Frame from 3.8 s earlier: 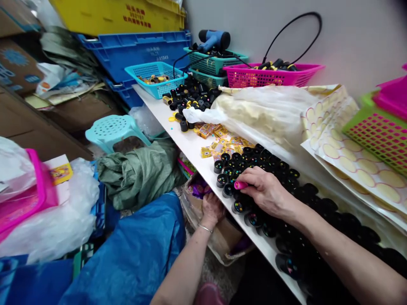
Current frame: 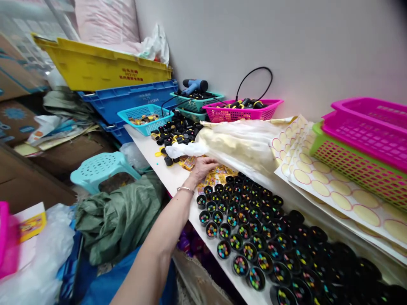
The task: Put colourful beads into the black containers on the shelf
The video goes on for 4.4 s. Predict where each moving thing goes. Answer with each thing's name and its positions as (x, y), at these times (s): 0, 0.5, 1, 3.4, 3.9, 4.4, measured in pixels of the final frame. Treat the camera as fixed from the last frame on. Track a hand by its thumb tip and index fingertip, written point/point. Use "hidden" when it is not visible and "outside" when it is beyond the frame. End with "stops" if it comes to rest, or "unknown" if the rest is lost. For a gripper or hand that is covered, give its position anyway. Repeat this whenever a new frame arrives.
small pink scoop cup: hidden (241, 179) (234, 178) outside (246, 177) hidden
left hand: (218, 164)/(218, 163) (224, 176)/(226, 176) (225, 185)/(234, 178) (230, 180)/(231, 175) (229, 177)/(236, 178) (229, 177)/(236, 182)

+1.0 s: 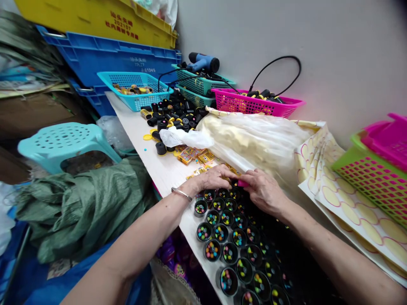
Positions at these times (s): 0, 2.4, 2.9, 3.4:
small pink scoop cup: (242, 183) outside (257, 183) hidden
left hand: (229, 189)/(241, 182) (240, 185)/(238, 178) (237, 181)/(243, 182) (238, 182)/(242, 187)
right hand: (246, 186)/(239, 188) outside (261, 188)/(255, 190) (253, 186)/(252, 189)

